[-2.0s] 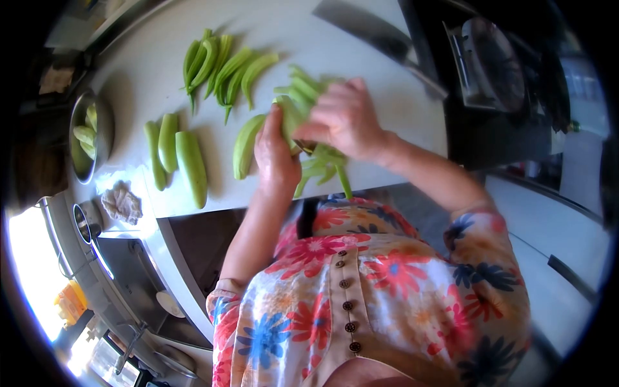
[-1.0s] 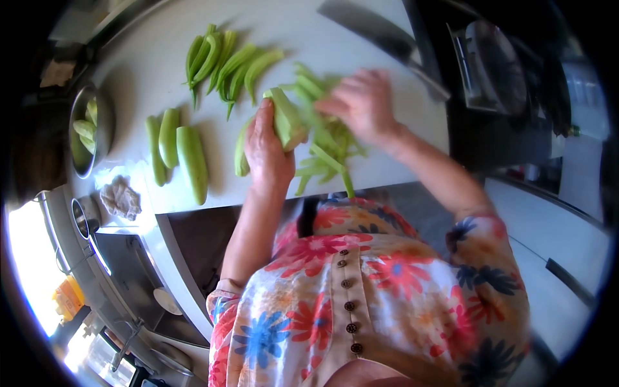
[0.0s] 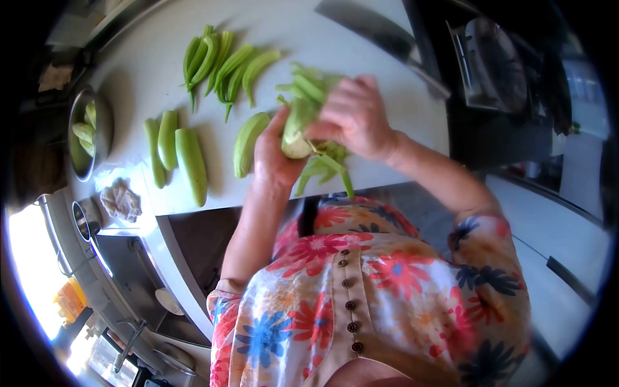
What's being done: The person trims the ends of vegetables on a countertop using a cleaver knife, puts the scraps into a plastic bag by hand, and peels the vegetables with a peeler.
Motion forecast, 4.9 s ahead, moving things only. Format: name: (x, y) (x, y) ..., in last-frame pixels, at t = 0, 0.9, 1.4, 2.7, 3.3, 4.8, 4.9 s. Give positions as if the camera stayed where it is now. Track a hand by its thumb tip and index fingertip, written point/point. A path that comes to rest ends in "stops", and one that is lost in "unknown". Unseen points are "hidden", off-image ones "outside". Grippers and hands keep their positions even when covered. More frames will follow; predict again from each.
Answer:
short pale green gourd piece: (298, 130) (301, 134) (304, 143) (307, 143) (301, 125) (318, 139) (297, 130)
small metal peeler: (311, 145) (312, 147) hidden hidden (391, 99) stops
steel cleaver: (377, 33) (377, 33) (377, 33) (377, 33) (377, 33) (313, 89) (329, 95)
left hand: (281, 107)/(302, 102) (284, 109)/(305, 106) (287, 118)/(312, 115) (292, 119)/(308, 117) (283, 111)/(290, 98) (324, 144)/(308, 126) (301, 139)/(287, 118)
right hand: (305, 138)/(331, 124) (304, 142)/(328, 129) (327, 91)/(348, 91) (324, 99)/(347, 92) (390, 81)/(389, 66) (353, 144)/(352, 131) (361, 141)/(360, 134)

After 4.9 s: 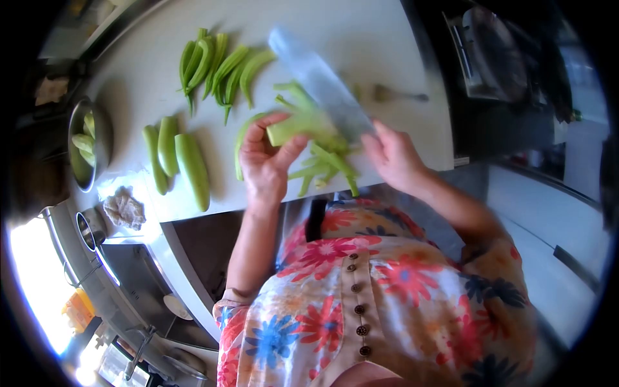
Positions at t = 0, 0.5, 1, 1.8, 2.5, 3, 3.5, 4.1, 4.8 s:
short pale green gourd piece: (298, 130) (208, 128) (216, 126) stops
small metal peeler: (395, 94) (395, 94) (395, 94) (361, 121) (346, 120) (350, 116) (350, 131) (353, 126) (346, 130)
steel cleaver: (329, 92) (356, 24) stops
left hand: (303, 138)/(287, 118) (210, 133)/(199, 131) (212, 137)/(205, 130) (338, 120)/(341, 112) (323, 116)/(319, 108) (310, 129)/(311, 122) (323, 127)/(330, 114) (305, 118)/(310, 114) (318, 124)/(312, 127)
right hand: (364, 138)/(362, 131) (389, 66)/(391, 50) (398, 64)/(397, 55) (371, 136)/(372, 129) (359, 135)/(361, 129) (361, 130)/(363, 125) (357, 140)/(355, 129) (365, 138)/(361, 127) (357, 140)/(353, 130)

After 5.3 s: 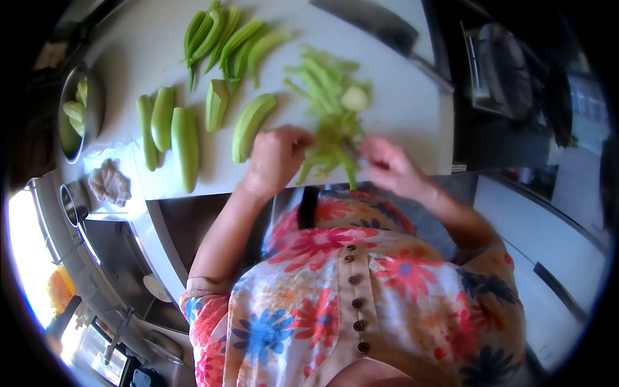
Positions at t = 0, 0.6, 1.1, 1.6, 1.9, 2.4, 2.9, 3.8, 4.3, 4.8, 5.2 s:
small metal peeler: (356, 152) (354, 123) (355, 126) (295, 126) (339, 74) (348, 131) (344, 158) (337, 78) (334, 49) (346, 153) (338, 133)
large pale green gourd: (185, 148) (185, 148) (184, 135) (200, 151) (311, 123) (308, 133) (310, 128) (332, 149) (302, 136) (309, 122) (319, 128)
pile of green peel strips: (332, 121) (318, 103) (321, 95) stops
left hand: (301, 144)/(305, 137) (290, 146)/(306, 126) (188, 136)/(170, 124) (229, 169)/(182, 133) (309, 224)/(288, 127) (272, 110)/(311, 96) (273, 103)/(296, 87) (296, 122)/(340, 121) (263, 112)/(304, 102) (274, 104)/(297, 82) (282, 109)/(308, 96)
right hand: (365, 172)/(362, 154) (359, 139)/(349, 118) (355, 137)/(350, 121) (292, 130)/(273, 154) (325, 78)/(315, 101) (355, 126)/(351, 117) (333, 164)/(348, 126) (315, 90)/(335, 69) (322, 55)/(345, 40) (336, 154)/(353, 120) (327, 136)/(342, 102)

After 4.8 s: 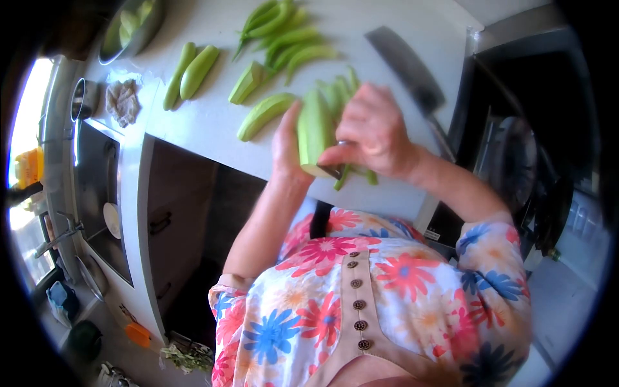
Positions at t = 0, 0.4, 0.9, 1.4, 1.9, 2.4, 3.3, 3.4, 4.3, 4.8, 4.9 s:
small metal peeler: (334, 166) (334, 149) (362, 84) (334, 166) (361, 80) (336, 167) (346, 159) (342, 174) (364, 109) (351, 146) (354, 141)
large pale green gourd: (316, 134) (322, 143) (311, 139) (316, 135) (310, 146) (317, 131) (318, 135) (319, 135) (320, 138) (333, 124) (333, 128)
left hand: (295, 103)/(322, 95) (299, 111)/(326, 111) (284, 107)/(322, 114) (293, 108)/(315, 103) (289, 116)/(323, 118) (297, 102)/(323, 96) (300, 106)/(321, 103) (302, 105)/(323, 100) (302, 108)/(330, 116) (316, 91)/(342, 91) (318, 95)/(341, 98)
right hand: (325, 163)/(352, 142) (324, 146)/(350, 125) (353, 81)/(381, 81) (324, 160)/(344, 138) (352, 74)/(377, 76) (326, 163)/(353, 141) (332, 157)/(361, 141) (331, 167)/(357, 147) (351, 106)/(378, 101) (344, 144)/(369, 125) (343, 133)/(366, 117)

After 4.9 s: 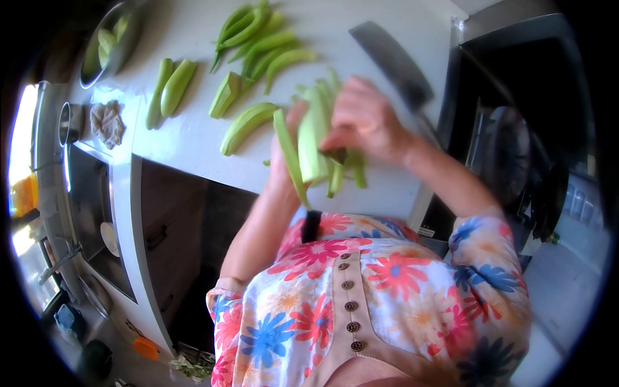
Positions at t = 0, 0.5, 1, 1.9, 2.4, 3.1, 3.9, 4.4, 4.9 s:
small metal peeler: (336, 152) (353, 90) (332, 129) (329, 146) (348, 100) (337, 116) (325, 136) (338, 121) (335, 126)
large pale green gourd: (314, 137) (308, 131) (313, 141) (311, 135) (303, 135) (317, 157) (309, 139) (302, 131) (313, 145)
left hand: (296, 104)/(321, 105) (287, 98)/(317, 109) (293, 109)/(319, 111) (290, 104)/(313, 100) (281, 105)/(315, 113) (295, 118)/(329, 130) (289, 107)/(315, 108) (283, 101)/(316, 108) (292, 113)/(315, 112)
right hand: (323, 144)/(346, 125) (339, 88)/(366, 83) (320, 123)/(338, 111) (315, 143)/(338, 124) (331, 97)/(358, 91) (329, 87)/(353, 79) (314, 133)/(335, 115) (328, 116)/(358, 107) (316, 113)/(342, 99)

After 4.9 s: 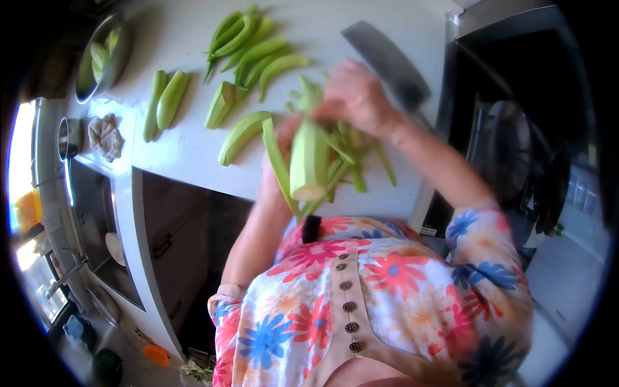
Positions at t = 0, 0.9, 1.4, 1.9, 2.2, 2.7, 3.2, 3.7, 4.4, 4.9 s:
small metal peeler: (330, 134) (325, 143) (341, 117) (325, 139) (342, 96) (320, 171) (339, 91) (348, 99) (359, 111) (351, 105)
large pale green gourd: (309, 153) (305, 140) (299, 140) (305, 142) (299, 147) (304, 141) (319, 155) (343, 128) (154, 143) (157, 172)
medium pale green gourd piece: (172, 99) (172, 99) (172, 99) (172, 99) (172, 99) (172, 99) (172, 99) (172, 99) (172, 99) (178, 84)
left hand: (287, 122)/(310, 119) (286, 110)/(311, 108) (279, 106)/(310, 115) (289, 115)/(316, 114) (282, 118)/(305, 123) (284, 112)/(302, 110) (309, 125)/(313, 112) (339, 147)/(326, 107) (203, 135)/(184, 108) (172, 93)/(170, 76)
right hand: (311, 121)/(337, 105) (313, 139)/(339, 121) (326, 114)/(356, 105) (312, 134)/(337, 119) (327, 95)/(357, 93) (312, 169)/(333, 145) (330, 86)/(354, 84) (333, 82)/(362, 77) (349, 110)/(372, 100) (347, 101)/(359, 98)

